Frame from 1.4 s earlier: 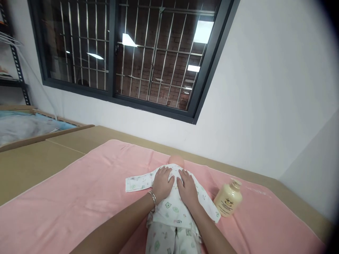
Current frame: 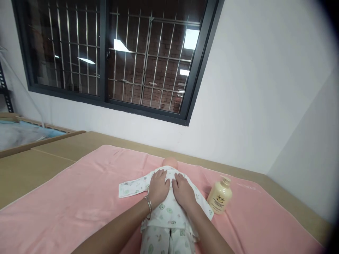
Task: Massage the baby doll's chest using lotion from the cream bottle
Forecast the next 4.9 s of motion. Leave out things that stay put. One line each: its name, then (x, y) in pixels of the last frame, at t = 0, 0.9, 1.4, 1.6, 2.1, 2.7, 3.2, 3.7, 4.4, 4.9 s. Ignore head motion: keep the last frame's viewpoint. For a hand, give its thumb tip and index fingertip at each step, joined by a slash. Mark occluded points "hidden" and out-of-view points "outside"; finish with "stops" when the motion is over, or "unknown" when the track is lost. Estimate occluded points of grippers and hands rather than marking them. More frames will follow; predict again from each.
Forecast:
baby doll in white patterned pajamas: (169, 209) (168, 210) (169, 210) (169, 210) (168, 209) (166, 209) (168, 200) (169, 205) (170, 215) (171, 217)
left hand: (168, 179)/(168, 172) (168, 180)/(168, 171) (165, 184)/(170, 175) (166, 182)/(167, 172) (165, 178)/(167, 170) (164, 179)/(166, 172) (163, 183)/(166, 176) (167, 187)/(170, 179) (167, 185)/(170, 178) (168, 185)/(171, 177)
right hand: (175, 180)/(174, 174) (174, 178)/(173, 172) (174, 179)/(173, 183) (174, 178)/(174, 174) (171, 180)/(169, 170) (172, 181)/(171, 171) (169, 184)/(167, 177) (171, 188)/(170, 180) (172, 186)/(171, 178) (173, 185)/(172, 178)

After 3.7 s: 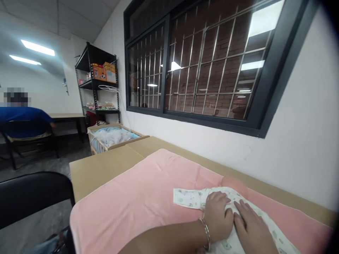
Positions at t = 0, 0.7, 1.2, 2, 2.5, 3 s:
baby doll in white patterned pajamas: (233, 236) (237, 252) outside (240, 247) (246, 238) (246, 238)
left hand: (230, 211)/(235, 202) (231, 209)/(235, 200) (232, 208)/(236, 200) (230, 202)/(234, 195) (323, 218)/(333, 219) (324, 206)/outside
right hand: (236, 214)/(233, 202) (238, 212)/(235, 200) (240, 212)/(237, 202) (279, 208)/(271, 189) outside unknown

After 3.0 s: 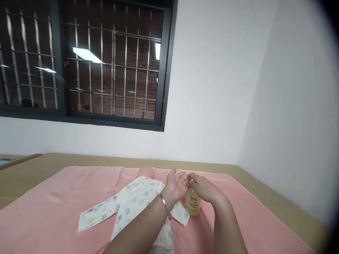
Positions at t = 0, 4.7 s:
left hand: (177, 169)/(185, 171) (137, 179)/(149, 173)

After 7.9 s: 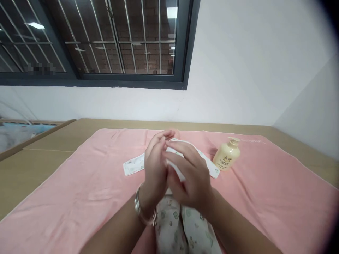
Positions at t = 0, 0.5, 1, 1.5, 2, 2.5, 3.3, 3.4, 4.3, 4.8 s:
baby doll in white patterned pajamas: (176, 183) (175, 177) (173, 178) (173, 177) (173, 176) (173, 177) stops
left hand: (164, 137)/(173, 132) (164, 143)/(169, 144) (161, 144)/(166, 144) (162, 145)/(166, 144) (166, 148)/(166, 142) (168, 148)/(168, 143) (169, 149)/(169, 144) (169, 149)/(168, 144) (169, 149)/(170, 144) (169, 149)/(171, 149)
right hand: (176, 166)/(163, 152) (170, 151)/(167, 143) (168, 151)/(166, 143) (167, 153)/(162, 145) (174, 149)/(172, 145) (173, 150)/(174, 141) (174, 150)/(177, 148) (174, 149)/(176, 145) (176, 149)/(176, 143) (175, 149)/(172, 142)

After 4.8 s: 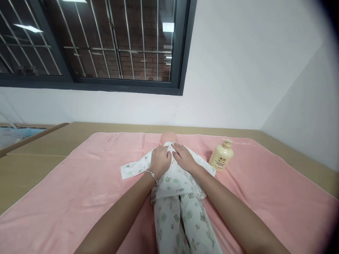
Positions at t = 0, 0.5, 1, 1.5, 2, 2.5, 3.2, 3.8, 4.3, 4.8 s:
right hand: (174, 151)/(170, 145) (175, 152)/(175, 152) (176, 151)/(172, 145) (177, 152)/(177, 153) (176, 151)/(176, 150) (176, 151)/(174, 147) (175, 151)/(174, 146) (175, 151)/(173, 146) (174, 154)/(171, 152) (174, 154)/(171, 145)

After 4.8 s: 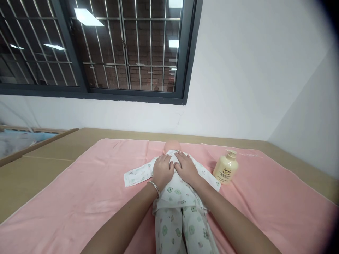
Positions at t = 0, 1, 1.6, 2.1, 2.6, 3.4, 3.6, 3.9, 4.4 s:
right hand: (177, 163)/(175, 153) (176, 162)/(173, 155) (175, 160)/(175, 153) (179, 162)/(176, 162) (179, 163)/(178, 165) (176, 161)/(175, 154) (176, 161)/(175, 154) unknown

